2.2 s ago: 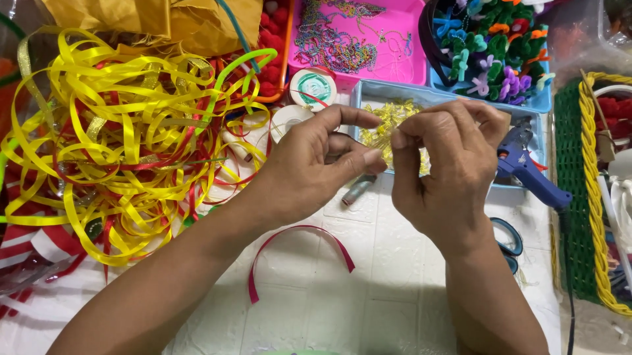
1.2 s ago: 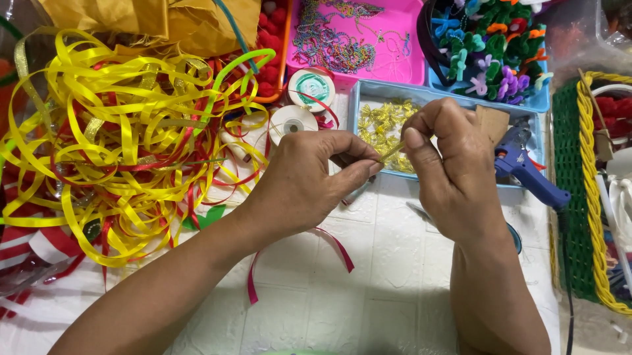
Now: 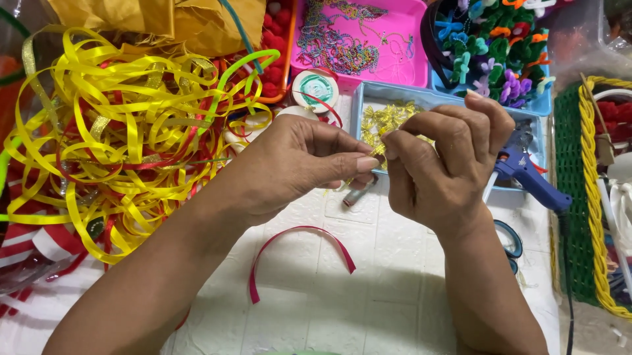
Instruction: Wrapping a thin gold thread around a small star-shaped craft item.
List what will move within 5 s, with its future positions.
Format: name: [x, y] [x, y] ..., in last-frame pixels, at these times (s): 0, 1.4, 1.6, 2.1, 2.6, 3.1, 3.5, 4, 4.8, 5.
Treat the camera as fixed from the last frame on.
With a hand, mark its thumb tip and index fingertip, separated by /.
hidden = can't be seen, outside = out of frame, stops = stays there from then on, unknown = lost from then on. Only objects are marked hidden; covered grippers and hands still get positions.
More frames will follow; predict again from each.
thin gold ribbon: [381, 155] [378, 145] [372, 138] [379, 150] [386, 155] [377, 144] [356, 176] [366, 153] [376, 146] [377, 145]
left hand: [373, 166]/[376, 167] [382, 155]/[372, 143] [373, 144]/[365, 139] [378, 161]/[366, 140] [381, 168]/[387, 147] [372, 154]/[369, 165] [374, 163]/[364, 180] [369, 145]/[373, 149] [372, 155]/[384, 130] [369, 154]/[386, 131]
right hand: [397, 142]/[391, 142] [375, 146]/[380, 151] [388, 140]/[378, 131] [391, 144]/[393, 155] [404, 138]/[401, 148] [408, 134]/[406, 116] [378, 151]/[366, 133] [396, 131]/[386, 123] [393, 135]/[383, 135] [392, 135]/[384, 137]

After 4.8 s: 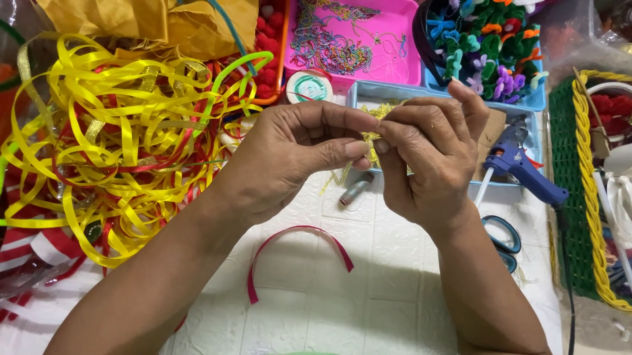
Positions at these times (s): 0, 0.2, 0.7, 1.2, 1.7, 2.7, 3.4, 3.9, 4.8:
thin gold ribbon: [367, 141] [369, 141] [372, 139] [369, 140] [362, 130] [359, 147] [388, 125] [340, 170] [366, 147]
left hand: [364, 150]/[375, 126] [361, 149]/[377, 127] [368, 149]/[381, 126] [368, 142]/[374, 123] [352, 128]/[359, 116] [352, 142]/[369, 131] [370, 148]/[373, 142] [359, 150]/[352, 163] [367, 150]/[376, 130]
right hand: [384, 130]/[374, 131] [383, 130]/[376, 132] [384, 133]/[379, 138] [377, 136]/[372, 143] [374, 134]/[366, 117] [353, 151]/[356, 160] [384, 138]/[379, 135] [383, 132]/[370, 115] [376, 139]/[375, 144]

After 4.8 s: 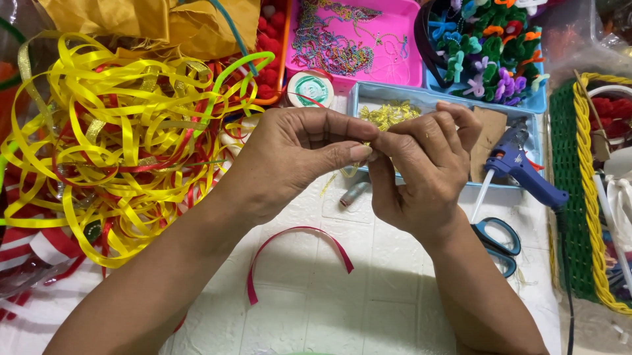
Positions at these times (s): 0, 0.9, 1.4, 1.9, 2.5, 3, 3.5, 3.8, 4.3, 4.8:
thin gold ribbon: [366, 148] [361, 132] [362, 144] [381, 128] [382, 148] [371, 151] [359, 147] [363, 159] stops
left hand: [367, 151]/[376, 131] [355, 125]/[355, 121] [354, 141]/[362, 130] [357, 133]/[347, 145] [361, 152]/[367, 160] [364, 157]/[372, 158] [362, 154]/[360, 136] [370, 160]/[357, 132] [362, 161]/[357, 111] [359, 162]/[354, 106]
right hand: [376, 139]/[375, 144] [372, 134]/[363, 130] [354, 149]/[354, 147] [377, 136]/[370, 129] [386, 148]/[376, 145] [380, 149]/[372, 147] [378, 152]/[371, 153] [372, 154]/[368, 158] [364, 151]/[359, 155] [361, 154]/[356, 142]

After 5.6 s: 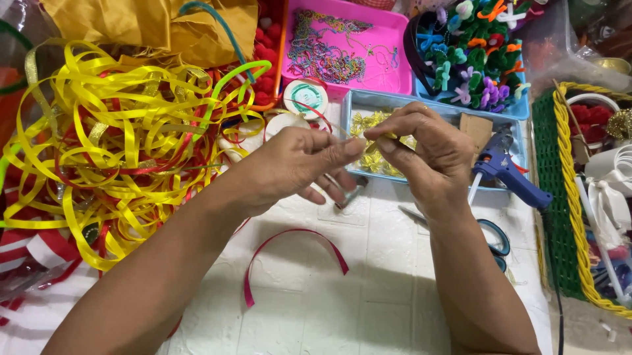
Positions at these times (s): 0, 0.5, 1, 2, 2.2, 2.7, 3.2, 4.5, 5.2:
thin gold ribbon: [375, 144] [365, 139] [362, 132] [363, 163] [365, 167] [363, 171] [362, 167] [387, 155] [372, 163]
left hand: [362, 143]/[356, 171] [354, 135]/[373, 145] [356, 139]/[365, 145] [372, 154]/[375, 162] [374, 156]/[381, 157] [368, 157]/[372, 161] [371, 171]/[376, 175] [377, 181]/[356, 172] [373, 178]/[375, 152]
right hand: [376, 138]/[373, 131] [374, 141]/[367, 135] [385, 154]/[365, 146] [384, 147]/[380, 147] [386, 148]/[379, 148] [393, 156]/[375, 149] [386, 153]/[383, 164] [413, 139]/[412, 146] [390, 154]/[388, 159]

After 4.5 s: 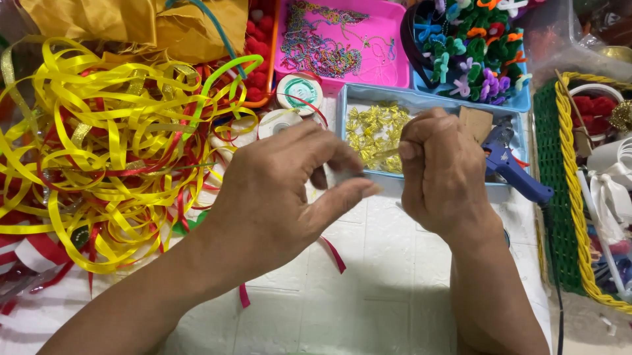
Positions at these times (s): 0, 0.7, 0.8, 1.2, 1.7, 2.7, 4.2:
thin gold ribbon: [385, 155] [369, 164] [371, 167] [368, 161] [373, 167] [355, 179] [365, 161]
left hand: [374, 185]/[351, 175] [370, 179]/[372, 152] [365, 175]/[371, 164] [360, 171]/[364, 163] [366, 174]/[374, 167] [363, 177]/[357, 192] [373, 169]/[374, 152]
right hand: [411, 138]/[411, 146] [388, 154]/[386, 159] [386, 156]/[384, 159] [403, 157]/[377, 148] [382, 151]/[390, 162] [371, 162]/[358, 143] [373, 152]/[371, 155]

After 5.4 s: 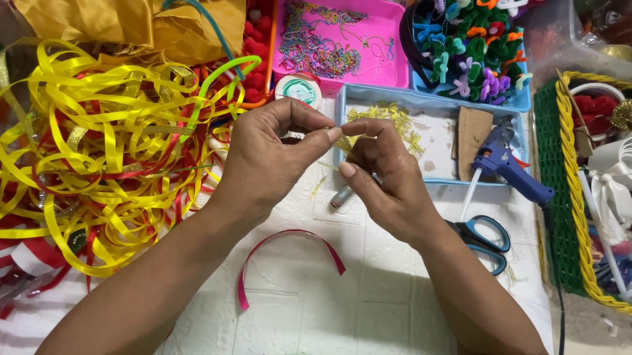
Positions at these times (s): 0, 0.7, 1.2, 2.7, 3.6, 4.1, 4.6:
thin gold ribbon: [340, 139] [342, 146] [336, 170] [382, 107] stops
left hand: [336, 131]/[330, 127] [343, 138]/[345, 126] [337, 149]/[337, 143] [380, 120]/[379, 126] [369, 123]/[376, 121] [374, 122]/[377, 118] [371, 114]/[375, 109]
right hand: [345, 164]/[344, 135] [348, 157]/[348, 170] [338, 177]/[334, 190] [399, 97]/[393, 96] [398, 101]/[395, 100] [396, 102]/[401, 103] [389, 113]/[394, 114]

